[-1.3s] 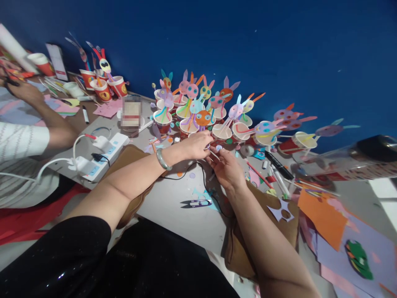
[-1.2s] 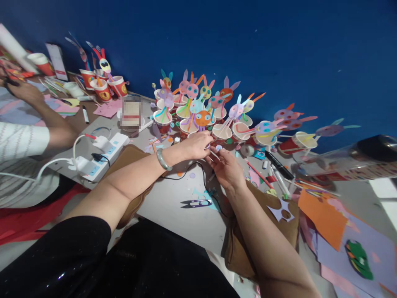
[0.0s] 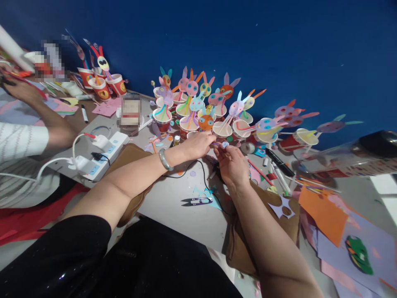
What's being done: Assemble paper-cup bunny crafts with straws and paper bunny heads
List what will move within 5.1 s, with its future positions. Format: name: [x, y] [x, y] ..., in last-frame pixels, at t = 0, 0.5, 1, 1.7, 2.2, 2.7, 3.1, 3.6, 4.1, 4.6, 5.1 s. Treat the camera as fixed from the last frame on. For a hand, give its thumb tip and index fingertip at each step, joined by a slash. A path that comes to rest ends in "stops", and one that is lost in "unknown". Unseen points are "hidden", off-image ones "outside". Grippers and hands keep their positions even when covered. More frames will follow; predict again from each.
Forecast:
small purple paper circle on a stick: [225, 145] [223, 144] [218, 146] stops
right hand: [224, 143]/[228, 148] [222, 142]/[228, 149] [217, 143]/[221, 149] [216, 143]/[220, 149] [216, 141]/[220, 151] [216, 142]/[220, 148] [212, 146]/[219, 147] [214, 144]/[218, 149] [214, 145]/[220, 148] [215, 145]/[221, 150] [211, 147]/[216, 148]

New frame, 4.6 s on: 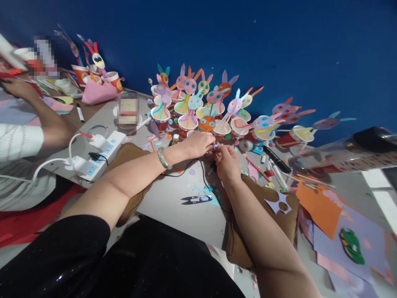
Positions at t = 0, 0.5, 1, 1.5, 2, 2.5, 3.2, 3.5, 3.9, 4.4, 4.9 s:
red paper cup with orange bunny head on purple straws: [200, 146] [200, 145] [200, 145] [199, 145] [200, 145] [201, 145] [206, 149] [209, 151] [212, 154] stops
left hand: [212, 145]/[211, 147] [211, 144]/[210, 146] [211, 144]/[209, 147] [210, 145]/[211, 146] [206, 119]/[197, 129] [197, 135]/[196, 133] [200, 140]/[202, 141] [205, 143]/[205, 144] [210, 146]/[208, 147] [209, 146]/[208, 148] [205, 149]/[209, 147]
right hand: [214, 143]/[220, 148] [210, 145]/[215, 146] [212, 144]/[216, 148] [212, 144]/[216, 148] [214, 143]/[219, 146] [214, 144]/[220, 147] [218, 148]/[219, 144] [209, 150]/[211, 153] [212, 149]/[212, 152] [212, 149]/[213, 156] [212, 148]/[208, 156]

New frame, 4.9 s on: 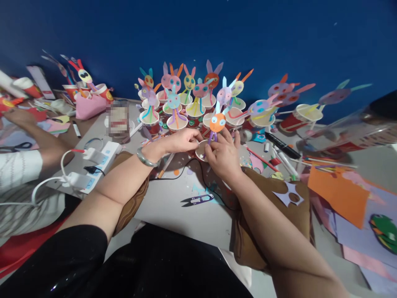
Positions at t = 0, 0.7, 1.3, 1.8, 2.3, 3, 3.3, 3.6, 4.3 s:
left hand: [198, 147]/[202, 144] [198, 150]/[202, 144] [200, 149]/[203, 143] [200, 150]/[202, 143] [197, 147]/[202, 141] [197, 157]/[201, 141] stops
right hand: [205, 144]/[204, 153] [202, 142]/[198, 151] [201, 143]/[197, 152] [199, 145]/[195, 153] [199, 145]/[195, 152] [200, 144]/[197, 150] [199, 145]/[197, 152] [205, 142]/[206, 147] [208, 146]/[207, 141]

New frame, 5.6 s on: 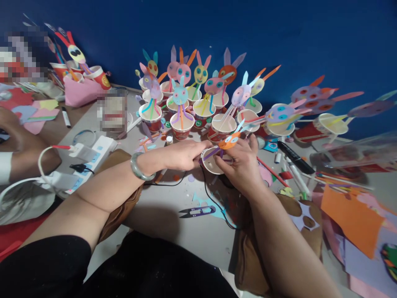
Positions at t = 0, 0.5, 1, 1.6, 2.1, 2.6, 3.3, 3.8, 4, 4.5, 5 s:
left hand: [199, 162]/[211, 153] [197, 164]/[212, 151] [198, 166]/[211, 155] [198, 165]/[211, 156] [200, 167]/[211, 159] [200, 168]/[211, 159] [200, 166]/[209, 155] [200, 167]/[203, 155] [201, 167]/[203, 155] [203, 167]/[206, 156] [197, 163]/[207, 153]
right hand: [215, 154]/[214, 155] [215, 155]/[215, 158] [213, 154]/[211, 155] [214, 155]/[213, 157] [216, 156]/[216, 161] [216, 157]/[213, 159] [216, 156]/[221, 149] [265, 137]/[298, 111] [264, 138]/[293, 114] [218, 163]/[238, 122] [231, 158]/[235, 142]

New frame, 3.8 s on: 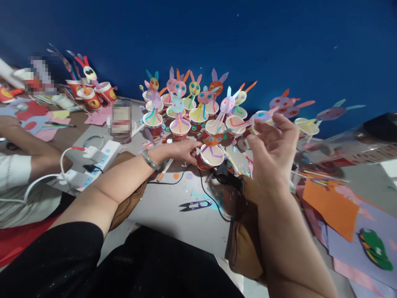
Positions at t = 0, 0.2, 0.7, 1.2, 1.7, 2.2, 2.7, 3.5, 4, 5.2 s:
black hot glue gun: [226, 175] [226, 175] [226, 175] [226, 175] [226, 175] [226, 175] [225, 172] [244, 183] [220, 196] [211, 184]
left hand: [197, 166]/[200, 155] [198, 165]/[200, 155] [199, 165]/[202, 156] [195, 162]/[203, 153] [194, 161]/[205, 151] [192, 160]/[204, 148] [191, 161]/[203, 148] [194, 169]/[209, 147] [202, 172]/[212, 153] [203, 162]/[209, 150]
right hand: [246, 136]/[268, 116] [245, 136]/[265, 118] [212, 160]/[226, 125] [220, 153]/[223, 141] [202, 177]/[201, 177] [236, 179]/[241, 175] [226, 175]/[230, 168] [243, 195]/[249, 178] [220, 213]/[219, 193] [207, 193]/[219, 204]

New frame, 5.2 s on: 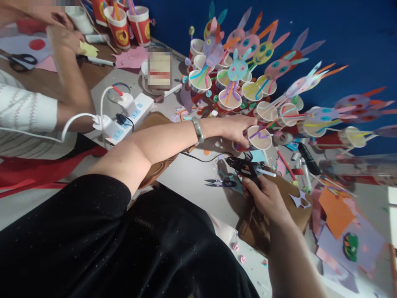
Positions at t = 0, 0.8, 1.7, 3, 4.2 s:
left hand: [242, 146]/[250, 134] [234, 147]/[252, 135] [219, 155]/[222, 152] [218, 156]/[220, 156] [218, 156]/[219, 155]

